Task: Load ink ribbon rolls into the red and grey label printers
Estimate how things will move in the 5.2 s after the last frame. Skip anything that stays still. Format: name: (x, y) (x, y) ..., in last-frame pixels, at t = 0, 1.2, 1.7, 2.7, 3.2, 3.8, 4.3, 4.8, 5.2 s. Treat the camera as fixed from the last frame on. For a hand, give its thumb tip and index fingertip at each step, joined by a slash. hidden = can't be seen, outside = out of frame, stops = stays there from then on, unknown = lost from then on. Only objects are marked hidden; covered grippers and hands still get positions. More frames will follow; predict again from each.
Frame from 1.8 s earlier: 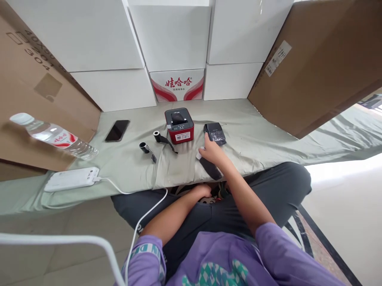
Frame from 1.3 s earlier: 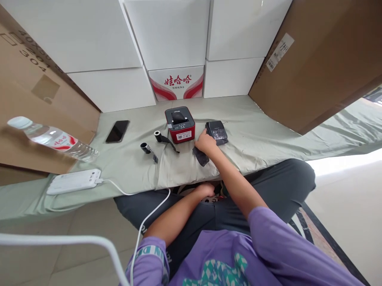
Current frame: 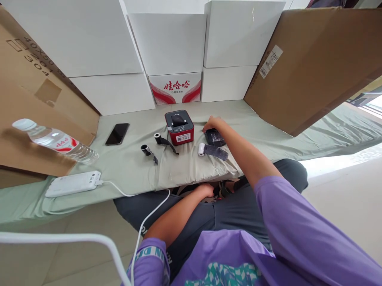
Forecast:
white roll with dark ribbon tail: (202, 149) (202, 149) (202, 149) (202, 149) (202, 149) (203, 150) (209, 137) (214, 125) (211, 126)
small grey label printer: (215, 137) (211, 135) (203, 135) stops
black ribbon roll with long tail: hidden hidden hidden (201, 111) (126, 156) (127, 160) stops
right hand: (203, 132)/(211, 119) (216, 119)/(215, 120) (215, 128)/(212, 126) (198, 116)/(199, 110) (125, 160)/(121, 158) (200, 151)/(198, 142) (210, 134)/(206, 138) (213, 126)/(217, 124) (215, 127)/(214, 121)

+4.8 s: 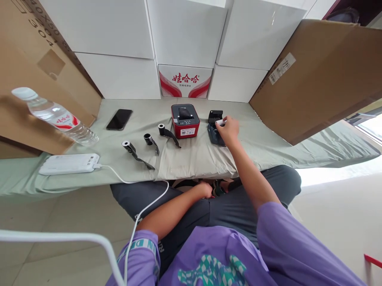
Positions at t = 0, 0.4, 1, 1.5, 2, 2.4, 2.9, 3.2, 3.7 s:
right hand: (218, 124)/(222, 123) (220, 125)/(219, 120) (221, 124)/(218, 120) (222, 125)/(218, 122) (220, 128)/(217, 126) (220, 117)/(217, 110) (218, 126)/(219, 134) (212, 121)/(216, 130) (205, 125)/(214, 127)

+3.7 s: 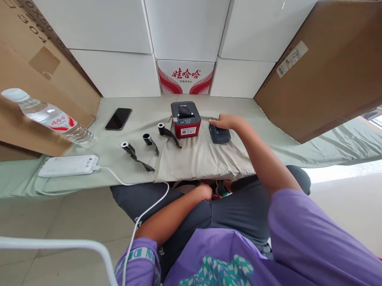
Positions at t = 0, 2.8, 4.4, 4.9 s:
small grey label printer: (220, 133) (210, 131) stops
left hand: (210, 198)/(209, 196) (211, 194)/(212, 189) stops
right hand: (207, 123)/(216, 124) (174, 128)/(173, 121) (186, 115)/(183, 112) (187, 115)/(184, 112)

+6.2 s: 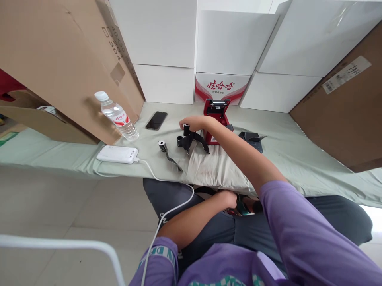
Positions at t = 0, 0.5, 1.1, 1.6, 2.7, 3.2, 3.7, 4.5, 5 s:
black ribbon roll with dark core: (180, 141) (180, 141) (175, 141) (231, 113) hidden hidden hidden hidden hidden
right hand: (194, 130)/(183, 131) (191, 133)/(182, 134) (177, 142)/(174, 140) (229, 118)/(231, 111) (220, 109)/(216, 108) (227, 125)/(217, 121) (224, 123)/(217, 121) (223, 126)/(217, 119) (219, 126)/(218, 110)

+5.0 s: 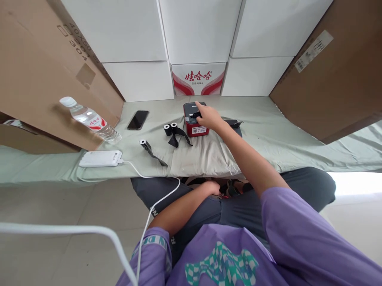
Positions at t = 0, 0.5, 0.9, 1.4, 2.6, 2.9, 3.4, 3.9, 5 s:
white roll with dark ribbon tail: hidden hidden hidden hidden (230, 127) (230, 127) (229, 126) (232, 124) (161, 132)
left hand: (221, 196)/(218, 193) (224, 193)/(222, 190) (238, 174)/(242, 174) (221, 139)/(222, 129) (221, 133)/(225, 118) (226, 123)/(229, 108) (226, 124)/(229, 124) (227, 126)/(230, 125) (161, 129)/(152, 129)
right hand: (198, 118)/(196, 101) (240, 137)/(250, 127) (223, 138)/(240, 127) (224, 138)/(241, 128) (222, 137)/(238, 129) (222, 139)/(238, 129) stops

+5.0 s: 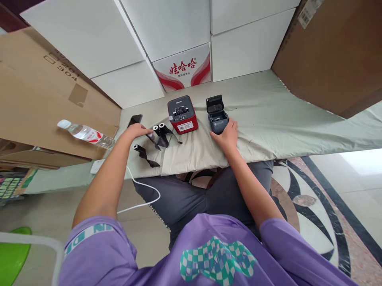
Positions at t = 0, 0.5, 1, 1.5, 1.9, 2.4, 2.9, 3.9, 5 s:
black ribbon roll with long tail: (140, 149) (134, 151) (174, 116) (217, 117) (216, 117) (219, 116) (218, 117) hidden hidden
left hand: (151, 131)/(143, 133) (138, 151)/(140, 147) (174, 123)/(178, 115) (225, 118)/(223, 114) (215, 120)/(219, 113) (215, 117)/(219, 110) (213, 117)/(219, 116) (207, 123)/(218, 114) (215, 119)/(211, 116)
right hand: (212, 133)/(227, 119) (212, 133)/(228, 119) (212, 133)/(228, 118) (219, 125)/(225, 119) (226, 128)/(230, 116) (227, 125)/(226, 122) (227, 126)/(226, 122) (214, 100)/(208, 92) (218, 120)/(223, 119)

